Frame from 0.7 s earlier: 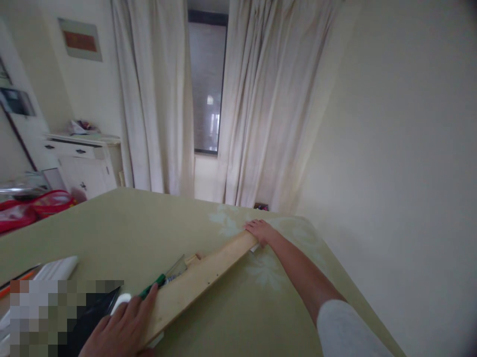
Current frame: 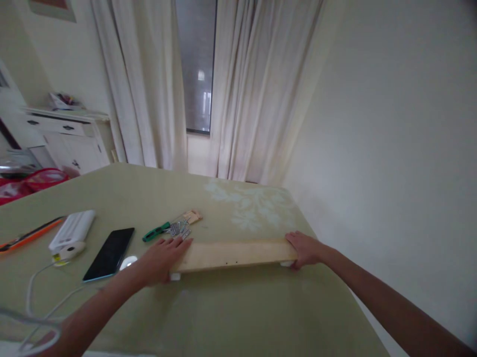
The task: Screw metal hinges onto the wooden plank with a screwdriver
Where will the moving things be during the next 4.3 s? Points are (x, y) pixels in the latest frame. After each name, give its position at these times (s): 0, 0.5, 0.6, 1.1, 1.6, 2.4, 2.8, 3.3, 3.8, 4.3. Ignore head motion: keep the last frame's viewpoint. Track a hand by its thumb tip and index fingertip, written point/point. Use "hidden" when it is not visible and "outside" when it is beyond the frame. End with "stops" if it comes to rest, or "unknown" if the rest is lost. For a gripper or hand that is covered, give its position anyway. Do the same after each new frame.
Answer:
long wooden plank: (233, 254) (256, 252) (255, 250) (252, 248) stops
green-handled screwdriver: (163, 228) (163, 228) (163, 228) (163, 228) (165, 227) (256, 215) (300, 214) (294, 223) (313, 226) (327, 229)
left hand: (166, 280)/(191, 242) (201, 260)/(219, 228) (201, 261)/(218, 227) (198, 266)/(213, 227) (167, 226)/(160, 228) (255, 218)/(252, 203) (206, 202)/(203, 205) (177, 224)/(175, 221) (177, 230)/(174, 228) (168, 232)/(167, 231)
right hand: (294, 270)/(286, 245) (320, 290)/(313, 261) (319, 287)/(311, 259) (313, 278)/(304, 249) (295, 278)/(292, 262) (260, 218)/(250, 197) (276, 199)/(280, 212) (269, 214)/(278, 219) (283, 215)/(292, 225) (294, 214)/(303, 225)

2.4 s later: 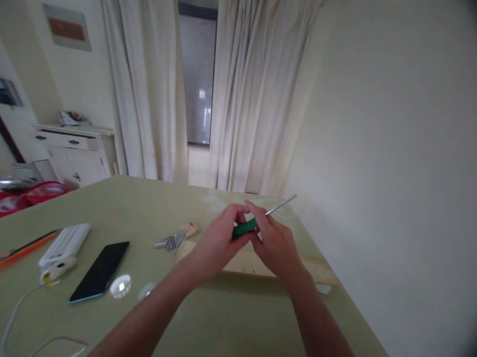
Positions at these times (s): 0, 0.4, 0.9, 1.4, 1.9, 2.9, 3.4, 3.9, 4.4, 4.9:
green-handled screwdriver: (252, 225) (297, 224) (291, 234) (310, 236) (323, 239) (302, 270) (294, 273) (275, 295) (268, 308) (271, 307)
small metal hinge: hidden hidden hidden hidden (160, 242) (253, 272) (251, 272) (248, 274) (248, 275) (252, 279)
left hand: (250, 228)/(247, 212) (203, 213)/(201, 216) (173, 236)/(171, 233) (173, 243)/(170, 240) (164, 245)/(163, 243) (244, 277)/(251, 276) (243, 275)/(249, 273) (248, 277)/(243, 264) (242, 276)/(250, 269) (248, 283)/(250, 283)
right hand: (256, 228)/(246, 206) (272, 209)/(276, 222) (265, 224)/(274, 229) (279, 224)/(288, 235) (289, 224)/(299, 235) (284, 249)/(285, 254) (278, 252)/(280, 255) (255, 275)/(254, 265) (254, 285)/(251, 277) (256, 281)/(255, 282)

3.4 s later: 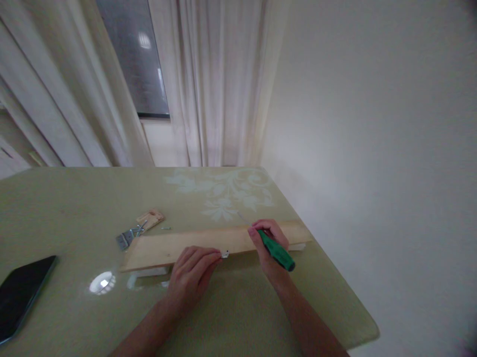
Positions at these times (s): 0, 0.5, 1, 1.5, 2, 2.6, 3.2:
green-handled screwdriver: (270, 245) (250, 275) (243, 291) (246, 290) (245, 274) (258, 261) (275, 247)
small metal hinge: (224, 255) (218, 261) (217, 264) (223, 265) (218, 257) (228, 253) (226, 252)
left hand: (215, 261)/(222, 257) (219, 264)/(213, 250) (211, 265)/(218, 257) (219, 270)/(221, 270) (215, 259)/(213, 255) (219, 259)/(224, 254) (218, 257)/(220, 250)
right hand: (251, 228)/(254, 230) (226, 260)/(224, 249) (226, 271)/(221, 265) (227, 267)/(226, 268) (228, 254)/(232, 258) (238, 246)/(240, 232) (251, 231)/(259, 242)

